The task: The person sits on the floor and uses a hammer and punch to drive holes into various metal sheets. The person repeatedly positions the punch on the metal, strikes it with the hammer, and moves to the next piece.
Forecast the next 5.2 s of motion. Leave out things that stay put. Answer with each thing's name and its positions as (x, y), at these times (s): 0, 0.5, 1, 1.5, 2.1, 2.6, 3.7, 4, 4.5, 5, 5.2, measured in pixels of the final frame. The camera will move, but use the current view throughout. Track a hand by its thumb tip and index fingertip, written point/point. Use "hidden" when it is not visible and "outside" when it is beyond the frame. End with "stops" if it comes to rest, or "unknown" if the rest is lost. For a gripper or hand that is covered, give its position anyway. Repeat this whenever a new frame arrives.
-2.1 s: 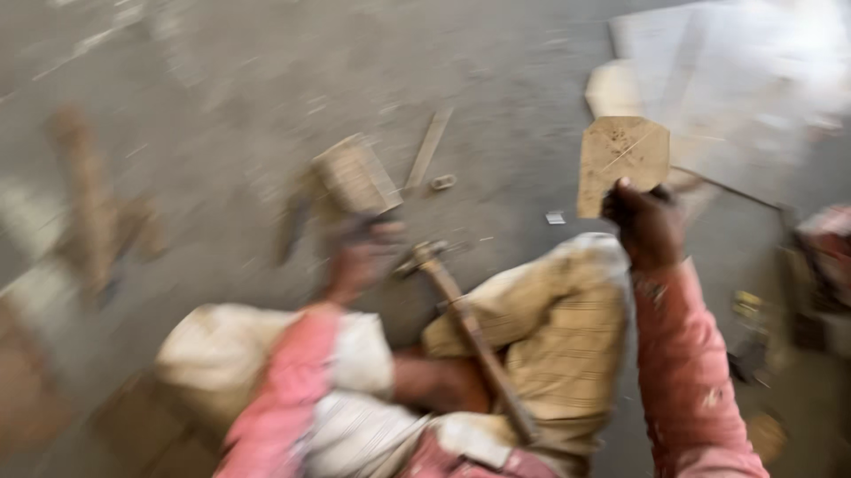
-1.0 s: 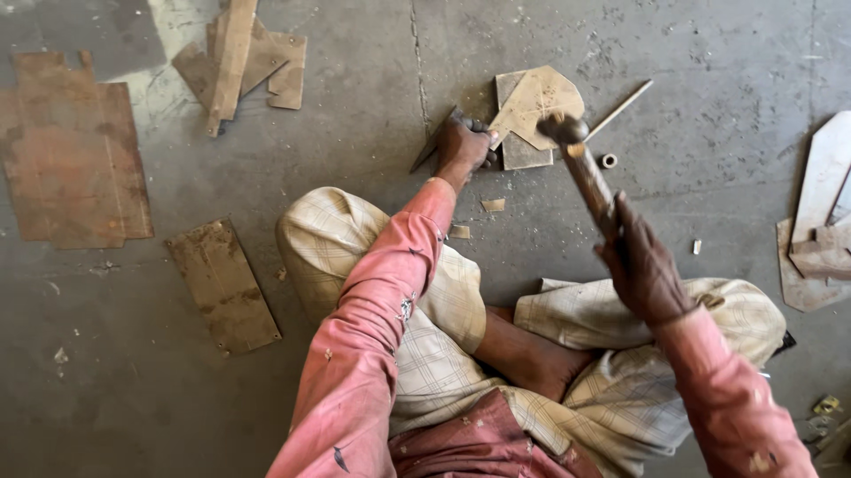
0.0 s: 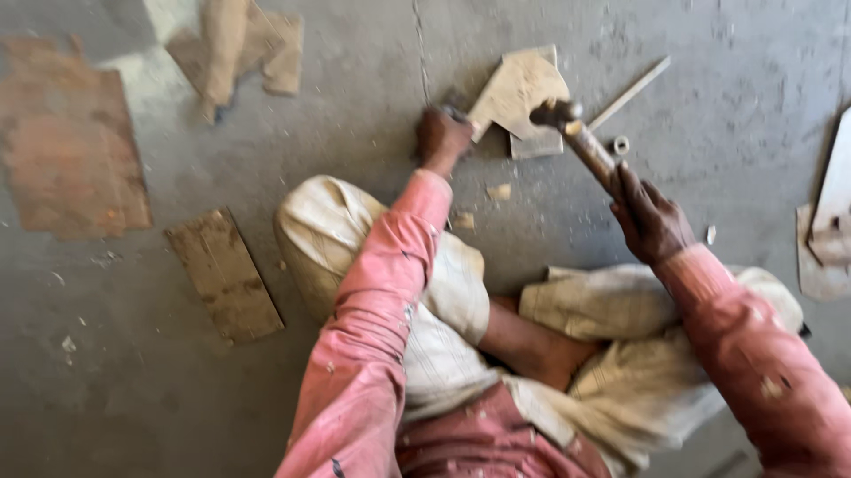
ball-peen hammer with wooden handle: (605, 170) (613, 138) (579, 120) (623, 142) (643, 153) (606, 173) (619, 168) (656, 158) (632, 178) (607, 178) (612, 194)
notched metal plate with cut corners: (521, 96) (511, 112) (512, 120) (513, 114) (512, 100) (510, 81) (508, 94) (520, 91) (509, 89) (508, 77) (506, 69)
left hand: (475, 124)/(464, 125) (462, 133)/(447, 115) (460, 143)/(449, 105) (463, 132)/(454, 128) (502, 106)/(474, 97) (500, 96)/(476, 90) (507, 99)/(478, 91) (514, 106)/(482, 104) (508, 98)/(477, 93) (502, 99)/(467, 91) (496, 90)/(479, 86)
right hand: (613, 205)/(619, 163) (616, 170)/(636, 123) (584, 158)/(597, 110) (623, 183)/(639, 134) (638, 206)/(664, 160) (614, 211)/(625, 169) (625, 201)/(637, 160) (650, 196)/(671, 168) (638, 209)/(655, 182) (616, 210)/(631, 180) (614, 223)/(626, 207)

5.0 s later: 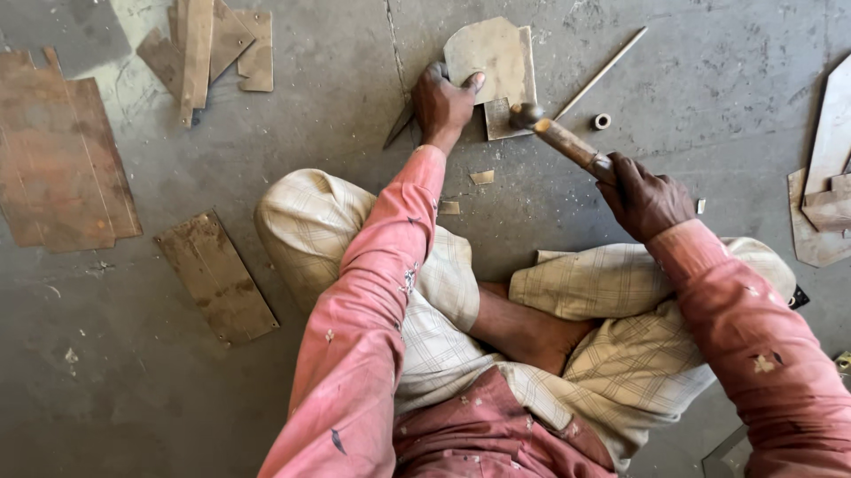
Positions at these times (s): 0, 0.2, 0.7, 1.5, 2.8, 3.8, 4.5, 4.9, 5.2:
ball-peen hammer with wooden handle: (585, 155) (591, 171) (614, 238) (620, 264) stops
notched metal plate with cut corners: (485, 60) (482, 52) (503, 120) (565, 51) hidden hidden hidden hidden hidden
left hand: (481, 83)/(445, 77) (473, 74)/(456, 71) (479, 113)/(464, 93) (439, 79)/(445, 93) (238, 250)/(233, 246) (373, 177)/(381, 164) (426, 190)/(425, 179) (434, 176)/(432, 166) (440, 178)/(440, 164)
right hand: (600, 188)/(614, 157) (598, 202)/(610, 184) (606, 217)/(625, 202) (594, 49)/(596, 36) (475, 213)/(479, 200) (650, 249)/(663, 235) (829, 306)/(834, 306) outside outside

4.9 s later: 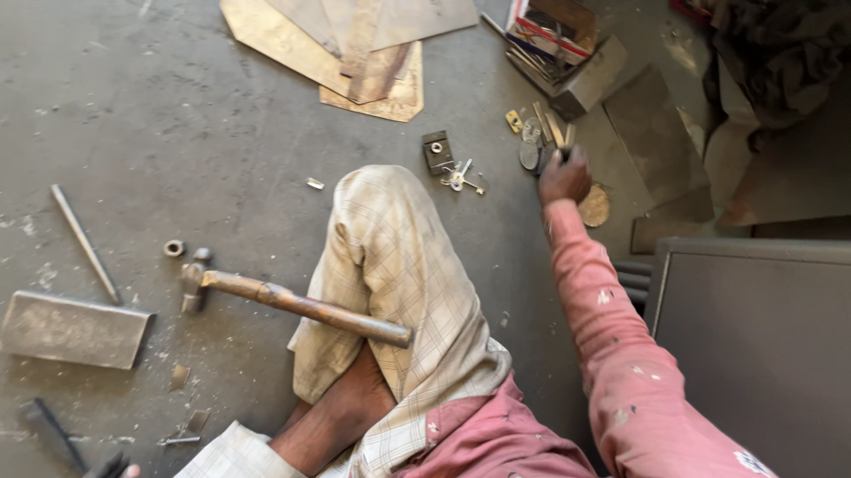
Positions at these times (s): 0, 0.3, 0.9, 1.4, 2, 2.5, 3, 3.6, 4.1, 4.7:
ball-peen hammer with wooden handle: (293, 303) (293, 303) (293, 303) (293, 303) (273, 295) (265, 290) (58, 335) (98, 320) (134, 323) (94, 293)
small diamond-shaped metal piece: hidden hidden hidden (516, 233) (74, 355) (56, 343) (58, 346) (31, 353) (10, 342) (29, 374)
left hand: (124, 420)/(112, 416) (111, 433)/(94, 428) (163, 449)/(142, 427) (244, 420)/(223, 407) (79, 361)/(68, 364) (55, 356)/(56, 361) (52, 358)/(49, 363) (27, 367)/(29, 372) (23, 357)/(19, 365) outside
right hand: (549, 154)/(557, 154) (543, 237)/(575, 227) (514, 258)/(530, 239) (502, 232)/(511, 229) (279, 314)/(238, 273) (282, 315)/(275, 300) (141, 326)/(61, 317) (170, 305)/(94, 297) (190, 303)/(126, 301) (172, 291)/(104, 267)

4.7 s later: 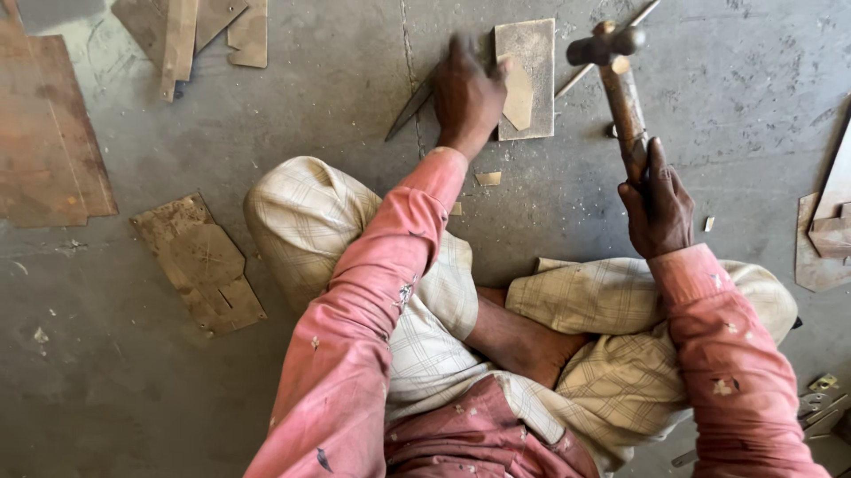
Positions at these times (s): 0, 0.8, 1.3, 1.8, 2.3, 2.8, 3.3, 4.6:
ball-peen hammer with wooden handle: (630, 130) (592, 117) (596, 153) (599, 163) (611, 261) (589, 267) (562, 295) (604, 297)
small diamond-shaped metal piece: (516, 92) (514, 89) (511, 93) (513, 74) hidden hidden hidden (229, 243)
long metal strip with tab: hidden hidden hidden hidden hidden hidden outside (497, 12)
left hand: (505, 63)/(478, 53) (500, 77)/(494, 73) (505, 69)/(493, 65) (503, 70)/(492, 66) (283, 118)/(271, 109) (142, 162)/(99, 152) (427, 141)/(422, 125) (517, 62)/(510, 56)
right hand: (625, 182)/(661, 132) (604, 172)/(622, 118) (614, 196)/(625, 149) (621, 201)/(630, 159) (620, 287)/(618, 259) (579, 291)/(597, 252) (788, 161)/(788, 169) (604, 319)/(608, 270)

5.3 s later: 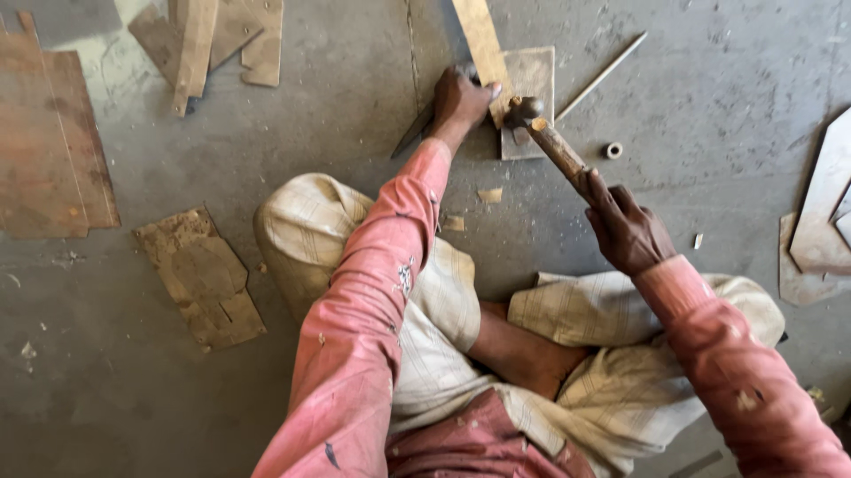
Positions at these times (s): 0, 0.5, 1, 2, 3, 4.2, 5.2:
ball-peen hammer with wooden handle: (576, 170) (627, 122) (585, 124) (633, 134) (600, 155) (562, 325) (615, 153)
long metal strip with tab: (483, 46) (504, 69) (507, 73) (477, 58) (449, 108) (686, 91) (448, 30)
left hand: (501, 81)/(490, 74) (495, 129)/(483, 129) (500, 137)/(485, 128) (407, 86)/(374, 100) (382, 101)/(340, 82) (645, 146)/(628, 135) (512, 77)/(483, 77)
right hand: (593, 216)/(597, 174) (621, 182)/(652, 136) (591, 175)/(605, 129) (619, 186)/(651, 140) (611, 197)/(619, 158) (645, 196)/(637, 189) (602, 192)/(621, 146)

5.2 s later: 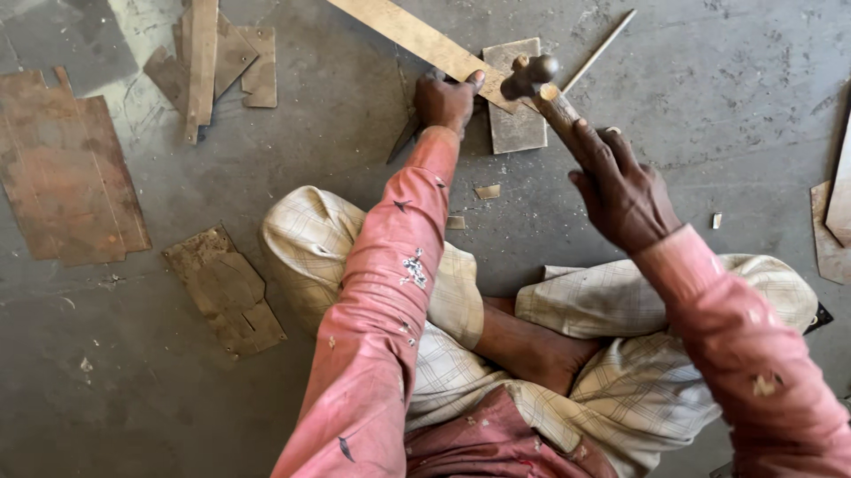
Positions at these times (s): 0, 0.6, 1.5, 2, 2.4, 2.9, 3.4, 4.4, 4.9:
ball-peen hammer with wooden handle: (574, 135) (555, 135) (562, 307) (562, 307) (562, 307) (557, 309) outside (624, 296) (620, 236)
long metal strip with tab: (415, 36) (426, 37) (638, 71) (635, 50) (632, 41) (644, 38) (655, 27) (647, 17) outside
thin steel punch rod: (598, 52) (598, 52) (598, 52) (579, 7) (649, 66) (640, 86) (636, 127) (616, 88) (514, 72)
left hand: (483, 72)/(456, 76) (480, 66)/(454, 73) (618, 120)/(611, 101) (558, 57)/(551, 48) (626, 103)/(636, 89) (615, 106)/(628, 108) (611, 128)/(627, 125) (603, 91)/(607, 89) (517, 65)/(517, 74)
right hand: (575, 176)/(583, 127) (560, 164)/(557, 127) (612, 170)/(608, 166) (616, 90)/(619, 95) (614, 91)/(621, 92) (555, 314)/(578, 276) outside/(848, 330) (610, 330)/(611, 307) (612, 282)/(621, 269)

